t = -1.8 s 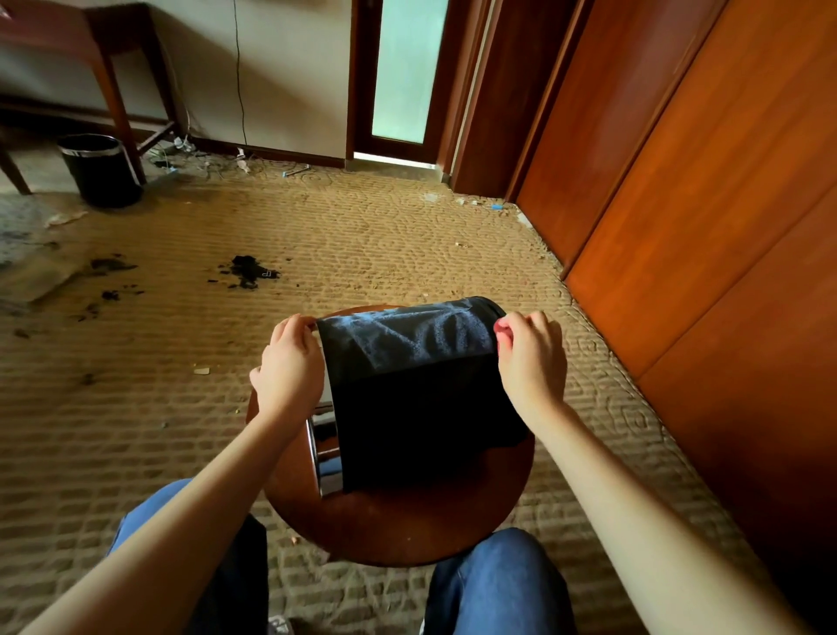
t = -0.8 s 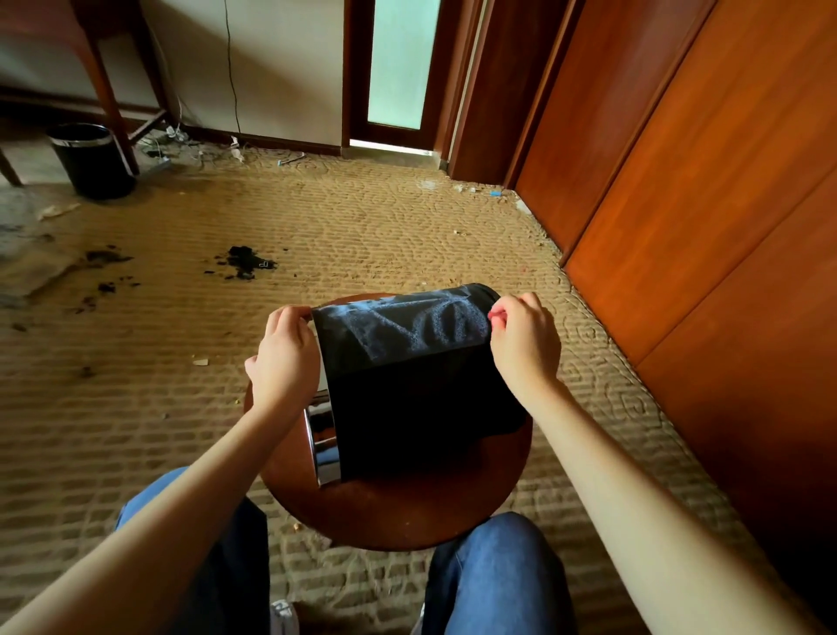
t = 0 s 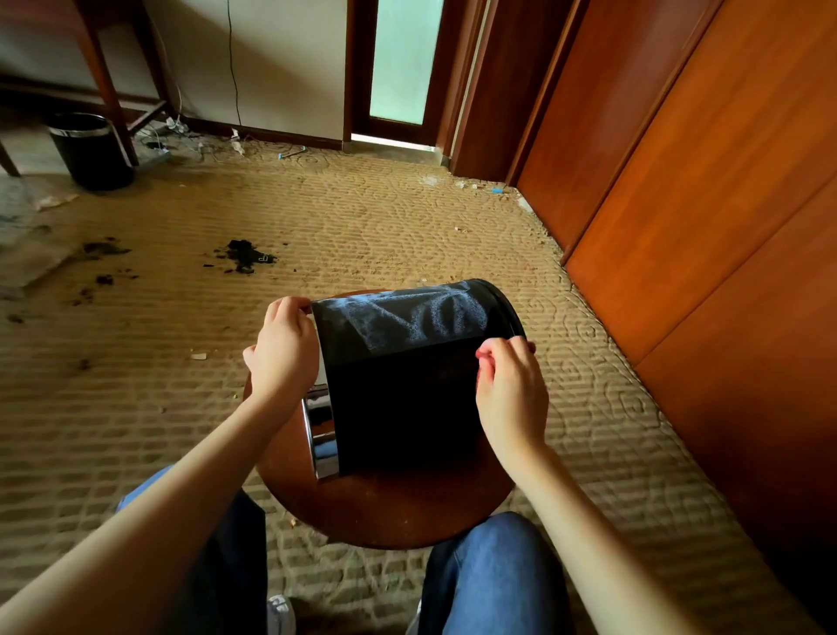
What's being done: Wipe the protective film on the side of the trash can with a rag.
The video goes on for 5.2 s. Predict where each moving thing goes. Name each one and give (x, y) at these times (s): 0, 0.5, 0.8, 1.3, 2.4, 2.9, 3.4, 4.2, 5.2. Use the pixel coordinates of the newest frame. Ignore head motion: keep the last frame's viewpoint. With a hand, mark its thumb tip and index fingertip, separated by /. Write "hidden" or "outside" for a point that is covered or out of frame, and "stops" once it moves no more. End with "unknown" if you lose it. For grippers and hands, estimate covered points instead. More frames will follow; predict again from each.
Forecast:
red rag: (484, 357) (484, 351) (500, 318) (497, 328) (499, 339) (490, 375) (470, 405) (481, 356) (481, 351)
left hand: (295, 312)/(309, 304) (298, 314)/(309, 305) (301, 322)/(312, 310) (301, 322)/(313, 310) (307, 324)/(314, 312) (311, 326)/(316, 318) (311, 321)/(316, 317) (316, 332)/(316, 323) (318, 341)/(318, 321)
right hand: (487, 360)/(483, 361) (490, 355)/(483, 354) (506, 321)/(499, 319) (501, 326)/(495, 326) (506, 313)/(499, 313) (495, 328)/(490, 329) (476, 354)/(474, 355) (490, 309)/(486, 309) (494, 301)/(488, 300)

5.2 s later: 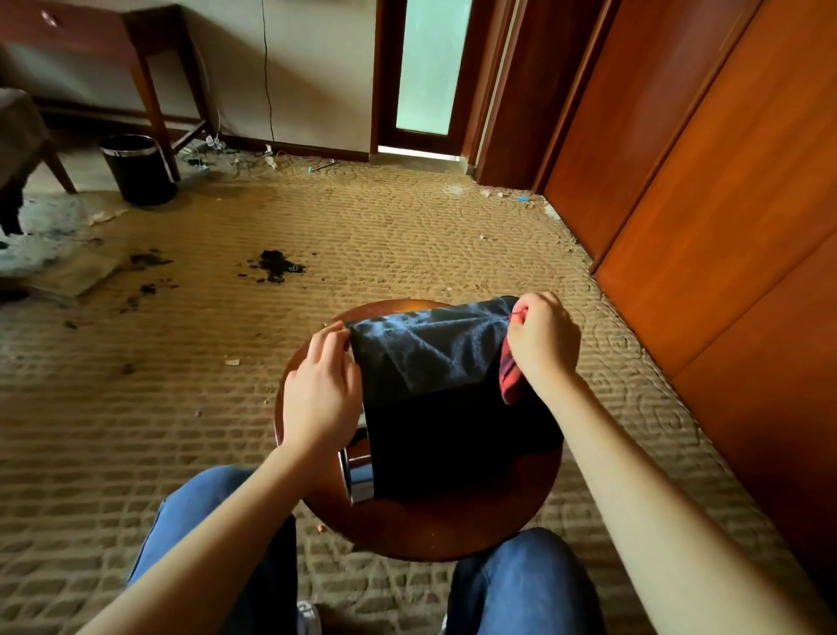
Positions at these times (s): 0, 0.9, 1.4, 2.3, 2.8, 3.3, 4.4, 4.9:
red rag: (510, 363) (453, 441) (452, 431) (489, 387) (427, 456) (388, 488) (527, 408) (475, 416)
left hand: (350, 352)/(349, 331) (340, 331)/(345, 315) (342, 335)/(345, 319) (344, 343)/(349, 323) (340, 333)/(347, 318) (334, 332)/(342, 315) (342, 341)/(348, 323) (341, 342)/(349, 323)
right hand: (523, 312)/(517, 311) (465, 388)/(464, 391) (462, 383)/(459, 378) (508, 343)/(505, 336) (433, 390)/(427, 390) (372, 398)/(364, 397) (536, 347)/(533, 346) (484, 357)/(482, 360)

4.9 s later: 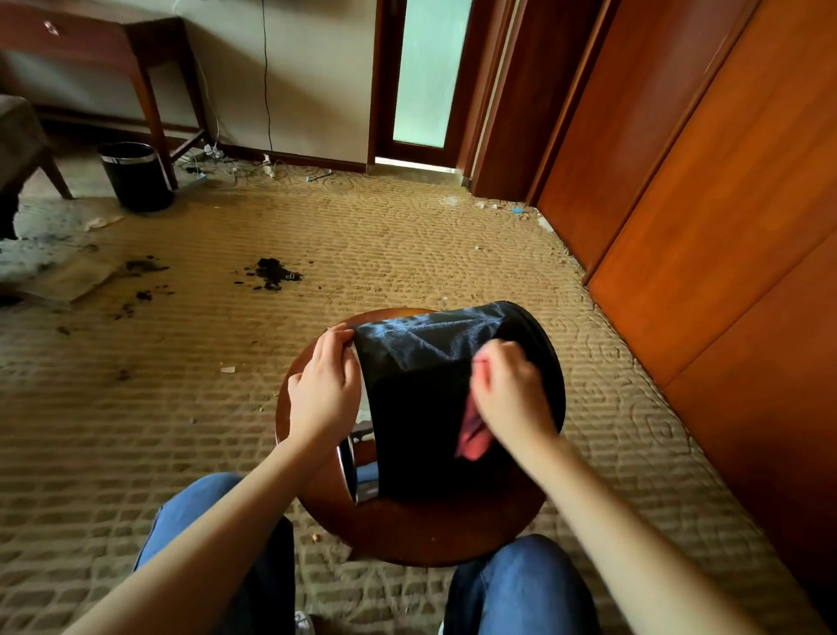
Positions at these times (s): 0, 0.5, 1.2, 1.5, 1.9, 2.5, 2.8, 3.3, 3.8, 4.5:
red rag: (475, 422) (367, 432) (367, 408) (525, 420) (418, 385) (474, 382) (418, 487) (423, 377) (539, 411) (522, 398)
left hand: (345, 349)/(353, 330) (344, 356)/(352, 333) (341, 363)/(354, 335) (344, 365)/(356, 339) (342, 367)/(352, 339) (342, 365)/(352, 337) (341, 362)/(352, 339) (342, 367)/(353, 338) stops
right hand: (483, 363)/(482, 366) (368, 396)/(367, 393) (371, 391)/(370, 397) (527, 355)/(523, 360) (367, 393)/(361, 396) (476, 386)/(475, 383) (387, 403)/(382, 398) (431, 392)/(427, 380) (541, 348)/(538, 350) (526, 339)/(523, 342)

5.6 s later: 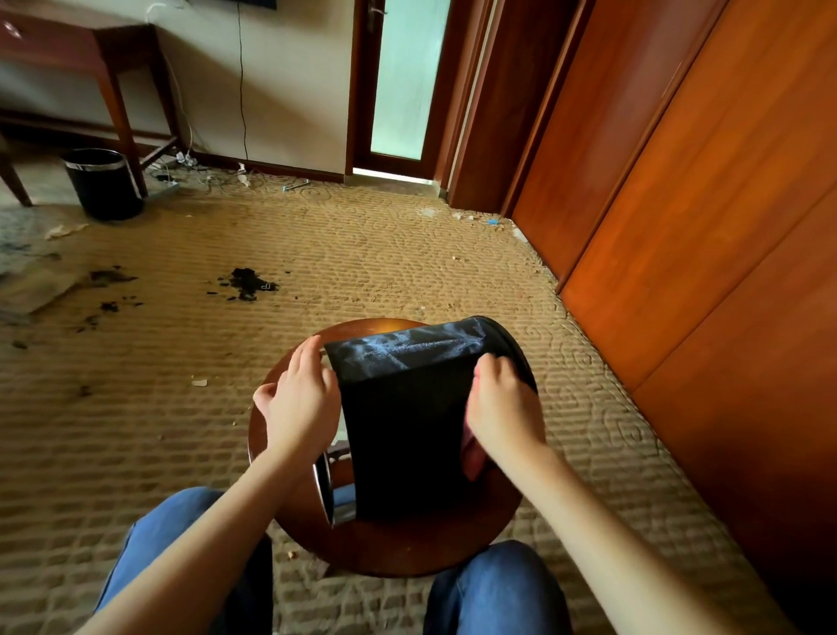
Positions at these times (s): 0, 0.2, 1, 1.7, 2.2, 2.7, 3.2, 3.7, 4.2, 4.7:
red rag: (471, 445) (463, 449) (499, 424) (490, 426) (467, 431) (486, 380) (483, 388) (445, 459) (434, 442) (478, 387)
left hand: (321, 363)/(319, 330) (323, 372)/(322, 345) (328, 377)/(327, 351) (323, 364)/(324, 344) (322, 360)/(322, 343) (330, 376)/(326, 352) (331, 377)/(328, 354) (327, 374)/(327, 352) stops
right hand: (482, 389)/(483, 376) (475, 423)/(469, 403) (506, 367)/(502, 365) (491, 375)/(491, 375) (480, 375)/(480, 378) (499, 331)/(494, 330) (491, 337)/(487, 340) (448, 422)/(442, 416) (438, 393)/(431, 389) (496, 348)/(486, 337)

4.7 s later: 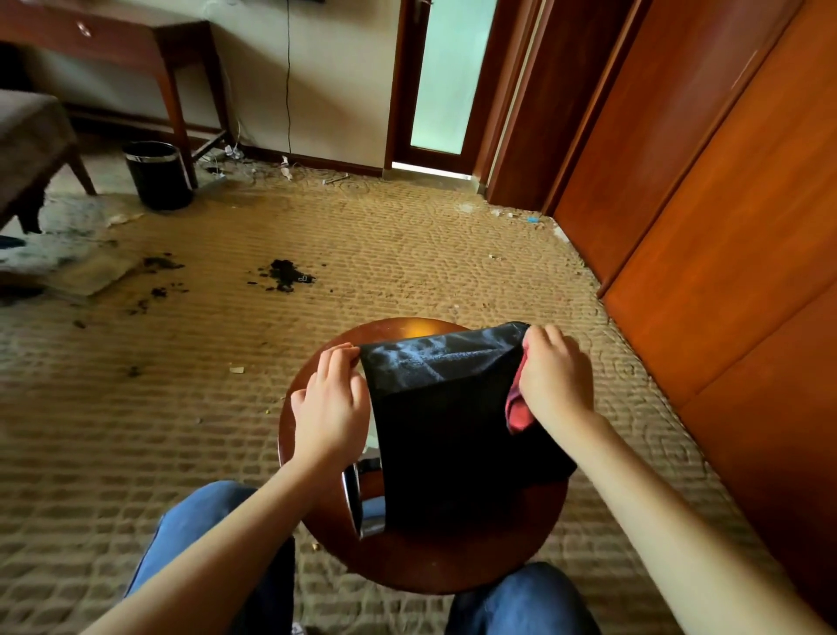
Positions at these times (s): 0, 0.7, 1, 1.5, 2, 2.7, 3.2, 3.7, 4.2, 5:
black trash can with chrome rim and film: (458, 426) (462, 431) (467, 431) (465, 428) (464, 430) (459, 430) (464, 420) (452, 399) (447, 407) (458, 419)
red rag: (517, 401) (534, 429) (425, 470) (449, 382) (549, 435) (530, 420) (408, 518) (400, 507) (546, 420) (540, 396)
left hand: (355, 375)/(361, 349) (359, 379)/(362, 355) (360, 377)/(361, 355) (356, 370)/(358, 349) (359, 374)/(361, 351) (355, 374)/(362, 351) (347, 357)/(355, 346) (342, 326)/(351, 327) (345, 332)/(350, 329) (351, 361)/(358, 343)
right hand: (539, 361)/(529, 347) (548, 378)/(533, 367) (431, 439)/(414, 423) (467, 413)/(459, 394) (570, 382)/(560, 369) (542, 369)/(543, 369) (379, 421)/(374, 414) (378, 465)/(373, 455) (546, 368)/(546, 351) (539, 335)/(536, 333)

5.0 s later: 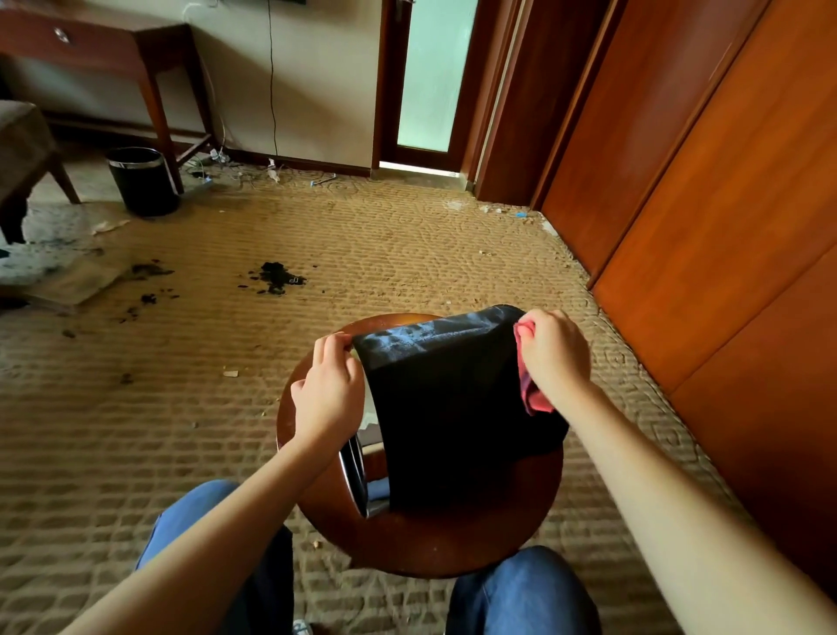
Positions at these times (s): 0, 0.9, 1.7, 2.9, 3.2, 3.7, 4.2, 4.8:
black trash can with chrome rim and film: (451, 407) (451, 411) (452, 411) (457, 412) (455, 415) (454, 415) (457, 420) (459, 422)
red rag: (531, 382) (522, 387) (478, 348) (549, 390) (400, 371) (525, 340) (485, 413) (422, 458)
left hand: (344, 354)/(351, 337) (345, 365)/(355, 343) (346, 361)/(353, 341) (352, 367)/(360, 347) (348, 369)/(355, 348) (349, 367)/(354, 343) (358, 380)/(358, 349) (355, 388)/(353, 346)
right hand: (528, 323)/(525, 322) (511, 339)/(510, 339) (484, 347)/(476, 343) (540, 334)/(533, 337) (411, 378)/(409, 371) (538, 343)/(531, 333) (486, 355)/(481, 353) (405, 390)/(405, 385)

